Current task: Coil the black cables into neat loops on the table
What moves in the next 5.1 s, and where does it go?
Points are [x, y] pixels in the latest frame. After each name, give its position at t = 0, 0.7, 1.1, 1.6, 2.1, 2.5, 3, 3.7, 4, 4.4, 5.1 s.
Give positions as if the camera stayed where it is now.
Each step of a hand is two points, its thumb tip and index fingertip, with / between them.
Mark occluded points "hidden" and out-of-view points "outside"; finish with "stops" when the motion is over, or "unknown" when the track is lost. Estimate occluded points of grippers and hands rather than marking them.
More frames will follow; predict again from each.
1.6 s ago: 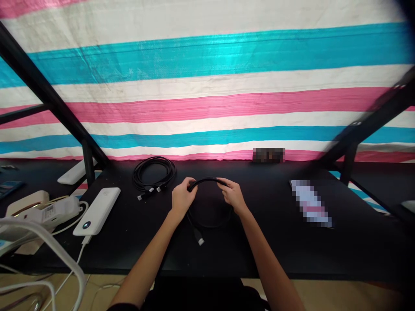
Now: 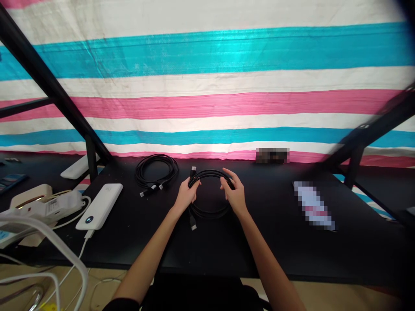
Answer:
black cable: [211, 194] [213, 196] [213, 198] [212, 198] [212, 198] [213, 198] [213, 200] [212, 196] [211, 200] [208, 213] [195, 181]
left hand: [203, 179]/[199, 184] [199, 175]/[202, 185] [198, 175]/[200, 186] [198, 177]/[199, 188] [198, 177]/[199, 187] [199, 177]/[200, 187] [198, 178]/[200, 187] [203, 180]/[195, 189] [204, 184]/[192, 195] [207, 191]/[193, 199] [181, 173]/[176, 187]
right hand: [222, 179]/[223, 169] [224, 180]/[223, 172] [221, 180]/[220, 174] [220, 181]/[218, 176] [220, 182]/[218, 176] [220, 182]/[219, 177] [220, 182]/[219, 176] [224, 180]/[220, 178] [221, 181]/[218, 176] [212, 189]/[208, 185] [204, 196]/[201, 189]

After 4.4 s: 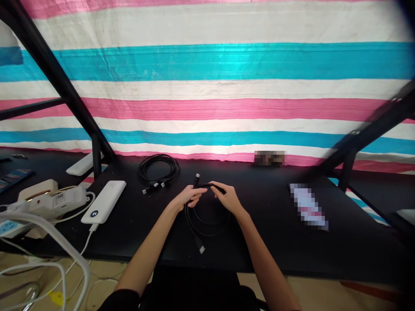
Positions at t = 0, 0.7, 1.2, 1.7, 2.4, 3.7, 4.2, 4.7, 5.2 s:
black cable: [207, 210] [196, 180] [209, 173] [212, 175] [208, 173] [214, 173] [213, 193] stops
left hand: [207, 189]/[194, 196] [183, 171]/[177, 185] [202, 178]/[200, 187] [208, 184]/[208, 192] [201, 185]/[204, 184] [199, 178]/[201, 186] [201, 184]/[196, 197] [205, 179]/[202, 188] [199, 174]/[202, 186]
right hand: [212, 187]/[208, 183] [204, 193]/[201, 188] [216, 180]/[220, 189] [223, 179]/[224, 191] [217, 182]/[218, 178] [224, 178]/[222, 175] [224, 176]/[225, 171] [229, 174]/[225, 173] [228, 174]/[230, 189]

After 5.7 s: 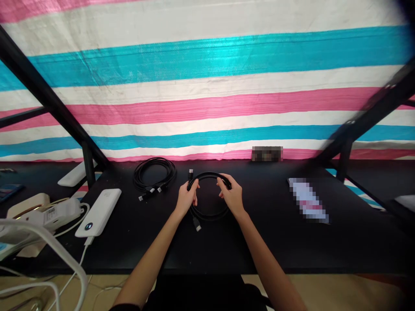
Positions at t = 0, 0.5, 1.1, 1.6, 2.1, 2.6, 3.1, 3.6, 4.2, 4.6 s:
black cable: [210, 196] [210, 197] [199, 184] [198, 179] [207, 177] [205, 178] [209, 176] [214, 173] [214, 175] [210, 178]
left hand: [199, 180]/[198, 188] [196, 177]/[193, 192] [180, 176]/[178, 188] [184, 174]/[181, 188] [205, 185]/[206, 191] [196, 181]/[202, 183] [207, 188]/[216, 194] [197, 184]/[199, 194] [189, 179]/[194, 183] [197, 181]/[189, 173]
right hand: [219, 178]/[219, 175] [221, 179]/[219, 176] [212, 183]/[211, 179] [210, 184]/[204, 183] [221, 179]/[219, 182] [215, 188]/[212, 174] [223, 175]/[220, 170] [225, 176]/[228, 173] [226, 178]/[229, 170] [226, 179]/[223, 174]

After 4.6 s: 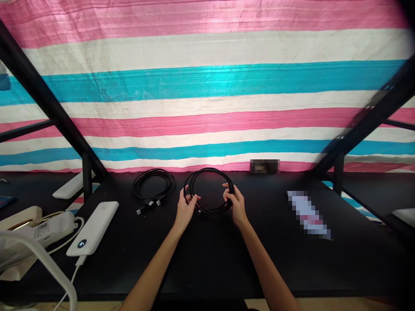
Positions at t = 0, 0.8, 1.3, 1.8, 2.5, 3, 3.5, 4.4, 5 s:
black cable: [209, 191] [208, 197] [209, 211] [210, 212] [209, 216] [213, 201] [224, 191] [210, 203] [211, 207]
left hand: [197, 194]/[189, 186] [192, 192]/[189, 184] [199, 194]/[198, 186] [197, 195]/[199, 187] [199, 196]/[199, 195] [189, 190]/[199, 200] [197, 191]/[202, 194] [201, 199]/[202, 212] [201, 200]/[197, 213]
right hand: [226, 192]/[223, 187] [225, 194]/[220, 192] [215, 196]/[219, 181] [219, 193]/[216, 186] [215, 195]/[214, 192] [229, 187]/[227, 184] [247, 185]/[240, 183] [225, 188]/[223, 185] [229, 186]/[227, 198]

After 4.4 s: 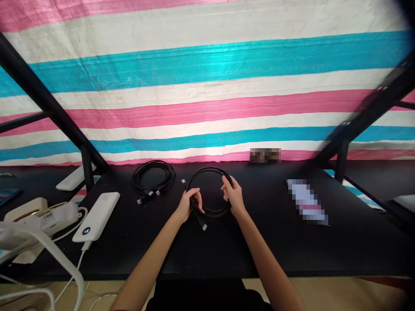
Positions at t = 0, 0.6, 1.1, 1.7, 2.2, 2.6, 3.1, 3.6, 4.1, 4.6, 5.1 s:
black cable: [209, 192] [210, 196] [207, 197] [206, 200] [207, 202] [207, 207] [207, 207] [206, 208] [208, 203] [197, 188] [196, 182]
left hand: [200, 188]/[200, 200] [199, 189]/[196, 202] [193, 188]/[183, 200] [194, 185]/[181, 201] [194, 184]/[184, 198] [196, 186]/[185, 199] [197, 187]/[186, 198] [196, 183]/[191, 197] [198, 186]/[194, 198] [183, 179]/[176, 195] [183, 177]/[189, 190]
right hand: [223, 177]/[222, 175] [227, 175]/[226, 187] [217, 179]/[219, 188] [216, 181]/[214, 175] [215, 181]/[215, 189] [217, 181]/[210, 180] [215, 182]/[211, 181] [216, 181]/[210, 183] [221, 178]/[217, 179] [214, 183]/[210, 181] [203, 197]/[197, 196]

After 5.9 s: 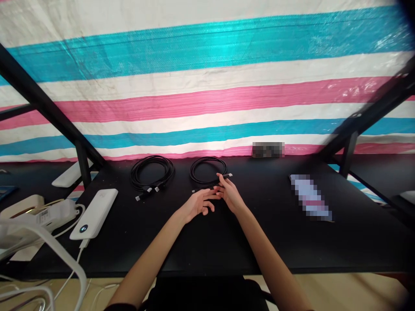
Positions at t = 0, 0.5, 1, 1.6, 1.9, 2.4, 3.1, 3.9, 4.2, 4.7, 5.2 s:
black cable: [154, 172] [154, 172] [154, 172] [152, 174] [152, 173] [154, 172] [196, 194] [204, 196] [201, 182] [198, 183] [199, 176]
left hand: [210, 189]/[220, 194] [181, 178]/[185, 179] [173, 179]/[171, 172] [166, 178]/[161, 178] [164, 178]/[161, 179] [152, 171]/[153, 171] [192, 185]/[195, 196] [180, 172]/[180, 182] [149, 167]/[155, 177] [134, 171]/[144, 181] [132, 170]/[142, 179]
right hand: [219, 175]/[217, 174] [218, 177]/[222, 177] [219, 180]/[224, 176] [239, 179]/[244, 176] [237, 179]/[240, 175] [229, 178]/[231, 177] [214, 178]/[211, 177] [225, 172]/[215, 172] [230, 171]/[225, 169] [233, 170]/[228, 166] [251, 168]/[245, 166]

